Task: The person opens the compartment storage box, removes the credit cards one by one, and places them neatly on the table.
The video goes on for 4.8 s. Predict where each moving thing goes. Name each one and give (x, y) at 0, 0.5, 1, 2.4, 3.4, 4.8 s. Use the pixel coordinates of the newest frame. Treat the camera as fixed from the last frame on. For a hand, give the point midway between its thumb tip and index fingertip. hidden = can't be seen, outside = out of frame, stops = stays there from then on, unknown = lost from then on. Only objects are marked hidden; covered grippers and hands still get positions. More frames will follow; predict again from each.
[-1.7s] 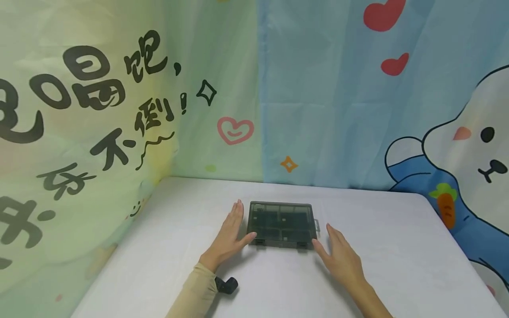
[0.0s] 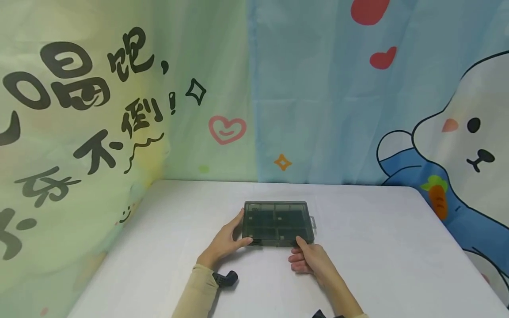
right hand: (299, 242) (298, 243) (301, 243) (300, 254) (264, 238) (264, 240)

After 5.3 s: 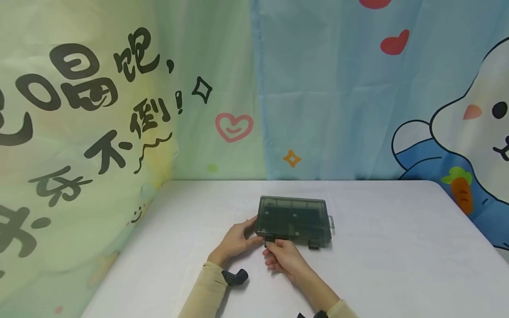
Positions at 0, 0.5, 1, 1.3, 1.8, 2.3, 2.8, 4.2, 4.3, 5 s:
right hand: (271, 244) (282, 248) (328, 216) (329, 225) (327, 224) (327, 223) (328, 219) (333, 201) (333, 200) (333, 193)

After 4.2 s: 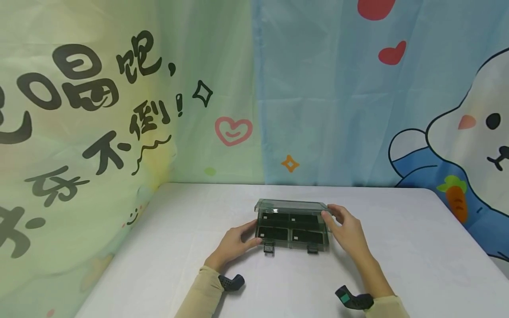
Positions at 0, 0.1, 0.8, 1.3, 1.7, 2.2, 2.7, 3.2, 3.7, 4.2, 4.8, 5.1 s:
translucent gray compartment storage box: (292, 225) (292, 225) (292, 224) (292, 223) (294, 225) (294, 222) (295, 220) (294, 217) (294, 213) stops
right hand: (330, 207) (330, 206) (330, 199) (330, 196) (334, 196) (335, 189) (332, 184) (331, 178) (330, 170) stops

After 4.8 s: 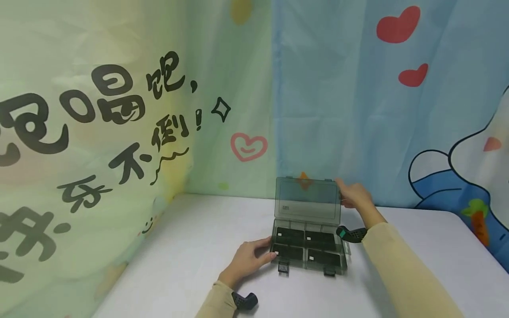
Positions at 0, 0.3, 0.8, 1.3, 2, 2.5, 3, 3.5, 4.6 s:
right hand: (345, 185) (344, 185) (343, 191) (342, 196) (343, 204) (348, 212) (335, 216) (316, 234) (306, 247)

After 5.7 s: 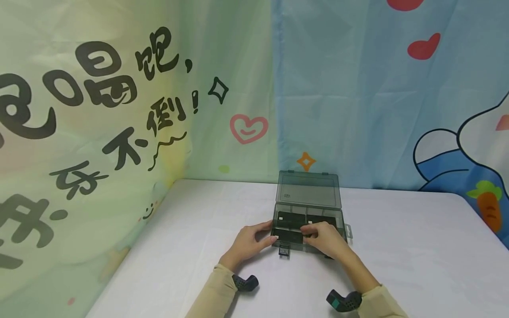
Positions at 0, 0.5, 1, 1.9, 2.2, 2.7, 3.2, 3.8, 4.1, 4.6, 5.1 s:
black credit card: (289, 236) (288, 235) (288, 234) (288, 234) (288, 232) (292, 232) (293, 231) (293, 231) (292, 231) (293, 231) (296, 227)
right hand: (307, 232) (306, 233) (306, 232) (304, 231) (303, 232) (305, 236) (303, 236) (307, 231) (308, 229) (305, 225) (308, 222)

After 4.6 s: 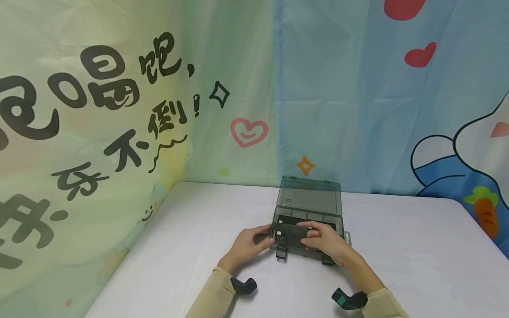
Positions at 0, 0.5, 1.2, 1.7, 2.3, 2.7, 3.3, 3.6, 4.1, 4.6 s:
black credit card: (292, 235) (294, 230) (302, 225) (316, 223) (329, 228) (347, 227) (370, 232) (376, 233) stops
right hand: (304, 229) (307, 225) (315, 222) (328, 219) (344, 224) (360, 224) (387, 229) (392, 228) (398, 227) (399, 230)

